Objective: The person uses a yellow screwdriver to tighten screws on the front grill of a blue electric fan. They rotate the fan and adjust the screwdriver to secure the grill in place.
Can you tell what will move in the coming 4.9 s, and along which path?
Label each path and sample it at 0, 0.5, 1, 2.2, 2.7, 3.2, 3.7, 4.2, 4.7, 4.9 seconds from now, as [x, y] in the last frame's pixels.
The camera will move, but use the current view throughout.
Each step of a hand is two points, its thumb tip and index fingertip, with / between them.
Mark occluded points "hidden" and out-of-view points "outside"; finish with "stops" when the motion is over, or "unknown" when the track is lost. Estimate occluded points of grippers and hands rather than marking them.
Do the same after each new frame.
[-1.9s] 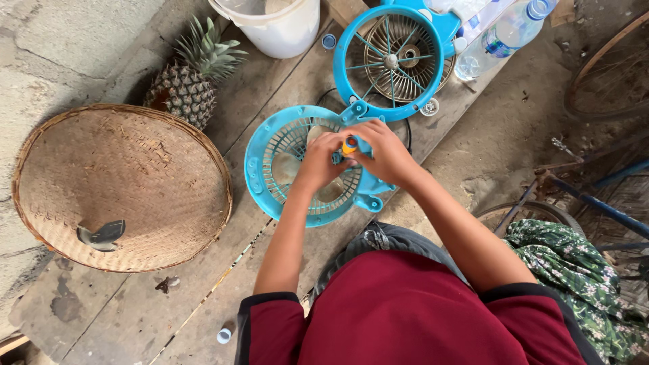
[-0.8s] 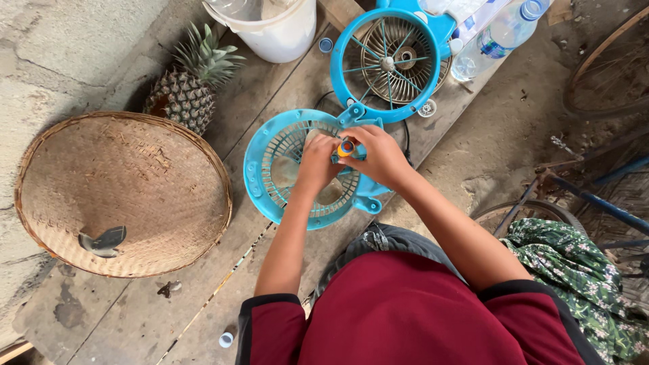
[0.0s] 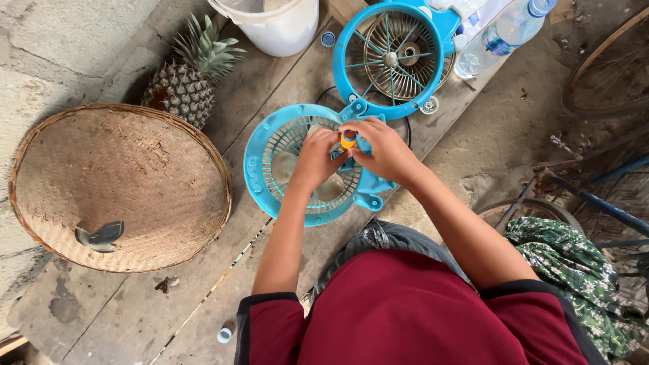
yellow screwdriver: [348, 140] [382, 116] [444, 89] [492, 126] [485, 119] [481, 115] [370, 130] [337, 153] [339, 161] [339, 158]
blue fan front grill with cartoon face: [390, 59] [390, 59] [390, 59] [390, 59] [392, 47] [380, 47] [369, 54] stops
left hand: [350, 156]/[345, 142] [346, 141]/[348, 107] [378, 119]/[370, 99] [420, 103]/[417, 100] [411, 94]/[422, 83] [397, 89]/[403, 75] [325, 143]/[312, 125] [315, 177]/[306, 161] [325, 181]/[322, 164] [324, 181]/[320, 162]
right hand: [352, 152]/[343, 129] [389, 127]/[389, 98] [469, 85]/[480, 68] [510, 132]/[520, 129] [502, 124]/[513, 120] [495, 118]/[507, 108] [372, 138]/[374, 115] [335, 165]/[332, 144] [338, 174]/[334, 150] [337, 170]/[334, 147]

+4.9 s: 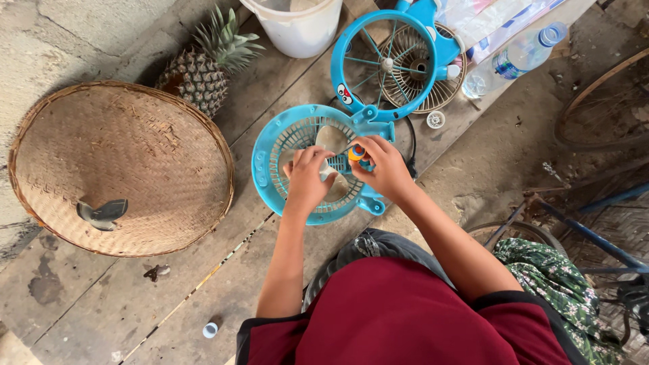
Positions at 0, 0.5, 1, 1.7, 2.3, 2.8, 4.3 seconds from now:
left hand: [335, 177]/[334, 158] [327, 173]/[322, 146] [328, 171]/[320, 145] [357, 175]/[351, 141] [356, 173]/[353, 150] stops
right hand: [352, 166]/[353, 143] [353, 170]/[347, 151] [356, 171]/[348, 152] [360, 170]/[348, 167] [354, 174]/[353, 162] [352, 170]/[352, 153] [352, 172]/[347, 159]

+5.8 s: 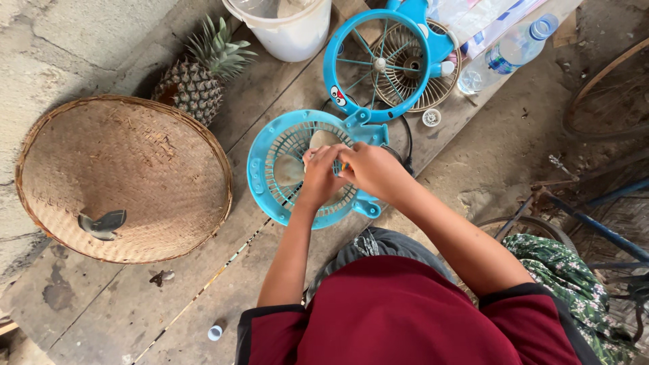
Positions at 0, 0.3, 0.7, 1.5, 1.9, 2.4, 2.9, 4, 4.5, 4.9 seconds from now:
left hand: [351, 176]/[348, 150] [351, 178]/[348, 150] [348, 183]/[349, 166] [349, 181]/[346, 159] stops
right hand: [346, 177]/[347, 162] [349, 180]/[345, 173] [355, 181]/[348, 181] [351, 177]/[346, 172] [349, 177]/[345, 164] [347, 177]/[345, 166] [350, 174]/[343, 163] [351, 179]/[345, 175] [345, 182]/[338, 166] [343, 177]/[339, 161]

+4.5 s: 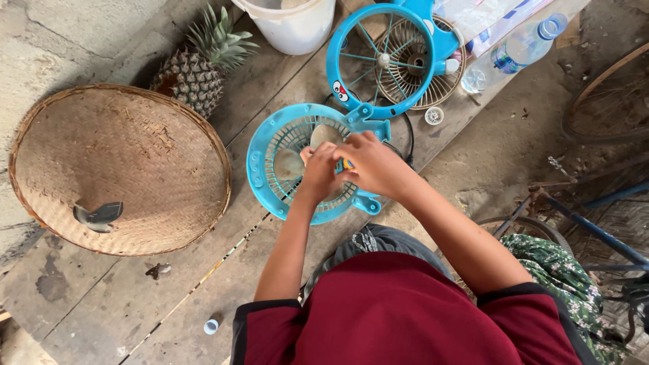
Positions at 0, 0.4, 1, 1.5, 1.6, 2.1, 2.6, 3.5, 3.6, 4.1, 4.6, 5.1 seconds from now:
right hand: [348, 177]/[341, 160] [346, 172]/[343, 155] [349, 166]/[346, 156] [357, 171]/[346, 163] [350, 173]/[347, 157] [349, 169]/[346, 156] [355, 166]/[348, 159] [349, 170]/[342, 146] [354, 170]/[342, 145] [353, 171]/[348, 146] [354, 169]/[348, 144] [359, 171]/[343, 144]

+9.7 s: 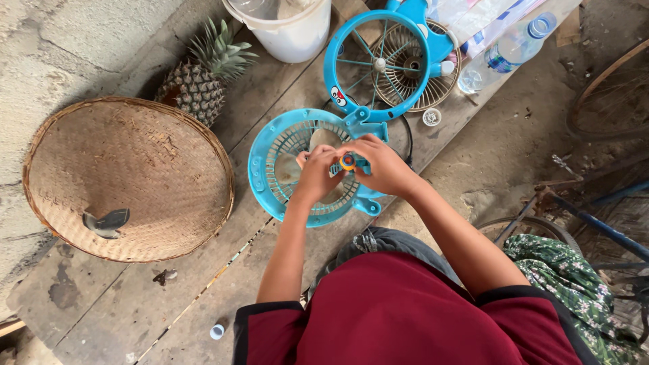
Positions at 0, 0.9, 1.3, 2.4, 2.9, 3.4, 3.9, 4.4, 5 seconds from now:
right hand: [355, 176]/[338, 152] [348, 179]/[337, 149] [348, 172]/[339, 149] [353, 172]/[340, 148] [351, 176]/[347, 155] [349, 173]/[345, 150] [353, 174]/[341, 143] [349, 177]/[344, 148] [351, 169]/[345, 139]

